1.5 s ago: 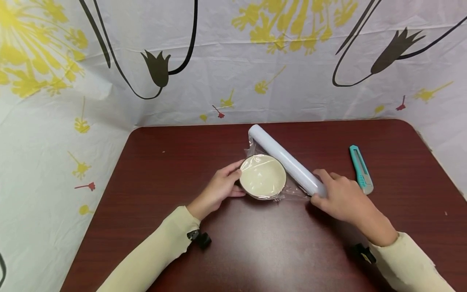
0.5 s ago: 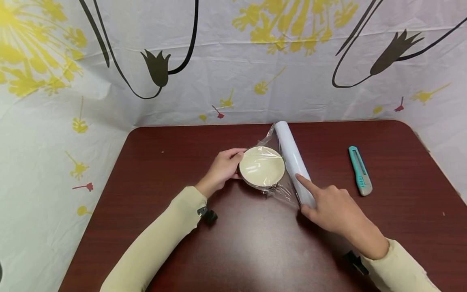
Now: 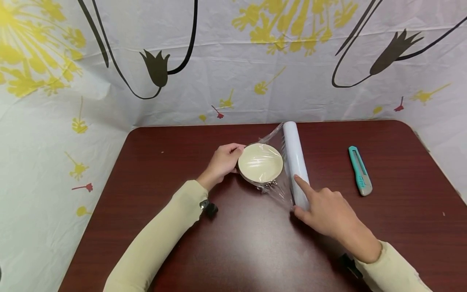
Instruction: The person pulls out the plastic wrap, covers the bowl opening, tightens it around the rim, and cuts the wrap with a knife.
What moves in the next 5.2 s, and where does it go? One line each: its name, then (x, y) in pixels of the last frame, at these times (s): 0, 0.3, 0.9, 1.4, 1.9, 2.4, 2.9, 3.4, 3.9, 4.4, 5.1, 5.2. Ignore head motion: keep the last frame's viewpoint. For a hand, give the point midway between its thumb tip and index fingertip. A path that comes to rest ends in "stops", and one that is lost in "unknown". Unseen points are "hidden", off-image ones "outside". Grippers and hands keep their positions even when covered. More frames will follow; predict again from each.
white roll of plastic wrap: (297, 168) (297, 169) (297, 169) (299, 169) (303, 170) (307, 171) (309, 171) (312, 171) (313, 171) (317, 171) stops
right hand: (299, 191) (297, 188) (304, 185) (303, 182) (306, 180) (309, 176) (314, 173) (315, 172) (317, 171) stops

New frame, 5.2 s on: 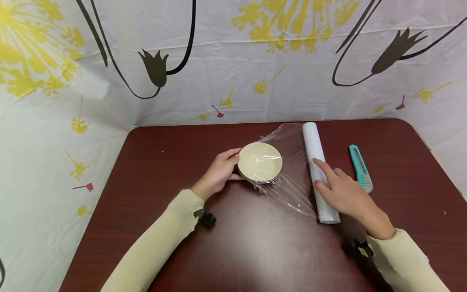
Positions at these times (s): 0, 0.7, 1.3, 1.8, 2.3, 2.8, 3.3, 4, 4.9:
teal utility knife: (360, 169) (360, 169) (360, 169) (362, 171) (361, 170) (360, 169) (353, 166) (356, 163) (325, 151)
left hand: (247, 151) (246, 152) (247, 152) (246, 152) (246, 152) (246, 152) (247, 151) (248, 145) (279, 128)
right hand: (319, 170) (319, 169) (344, 167) (374, 172) (374, 173) (368, 171) (363, 168) (360, 164) (323, 148)

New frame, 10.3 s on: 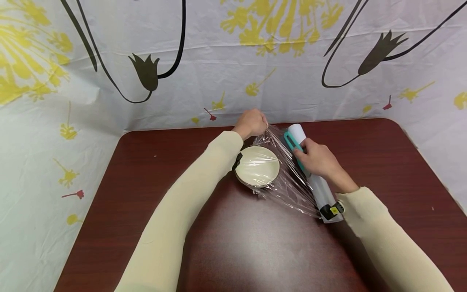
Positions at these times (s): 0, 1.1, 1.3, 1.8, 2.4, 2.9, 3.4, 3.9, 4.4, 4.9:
teal utility knife: (296, 151) (300, 152) (301, 150) (300, 152) (299, 149) (300, 148) stops
left hand: (267, 127) (275, 132) (281, 126) (282, 131) (286, 128) stops
right hand: (302, 150) (305, 150) (307, 149) (306, 149) (305, 147) (306, 148) (306, 146) stops

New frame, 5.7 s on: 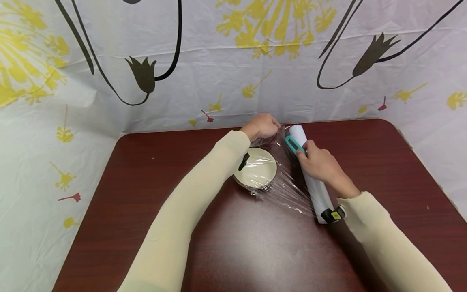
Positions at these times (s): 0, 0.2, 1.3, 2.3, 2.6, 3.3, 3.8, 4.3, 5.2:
teal utility knife: (298, 150) (298, 152) (304, 168) (314, 193) (319, 201) (327, 220) (334, 232) (337, 237) (350, 244)
right hand: (305, 150) (306, 152) (313, 172) (322, 196) (326, 204) (336, 223) (345, 235) (351, 243) (362, 246)

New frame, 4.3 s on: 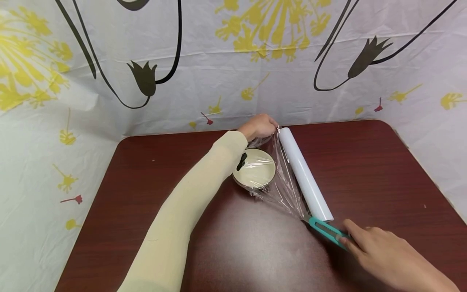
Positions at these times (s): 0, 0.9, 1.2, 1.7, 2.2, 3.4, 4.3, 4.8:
teal utility knife: (335, 235) (348, 242) (352, 234) (340, 203) (331, 178) (339, 159) (344, 162) (344, 165)
left hand: (279, 127) (285, 131) (285, 130) (267, 130) (251, 148) (241, 164) stops
right hand: (348, 240) (359, 243) (359, 233) (342, 199) (336, 176) (341, 153) (353, 154) (354, 160)

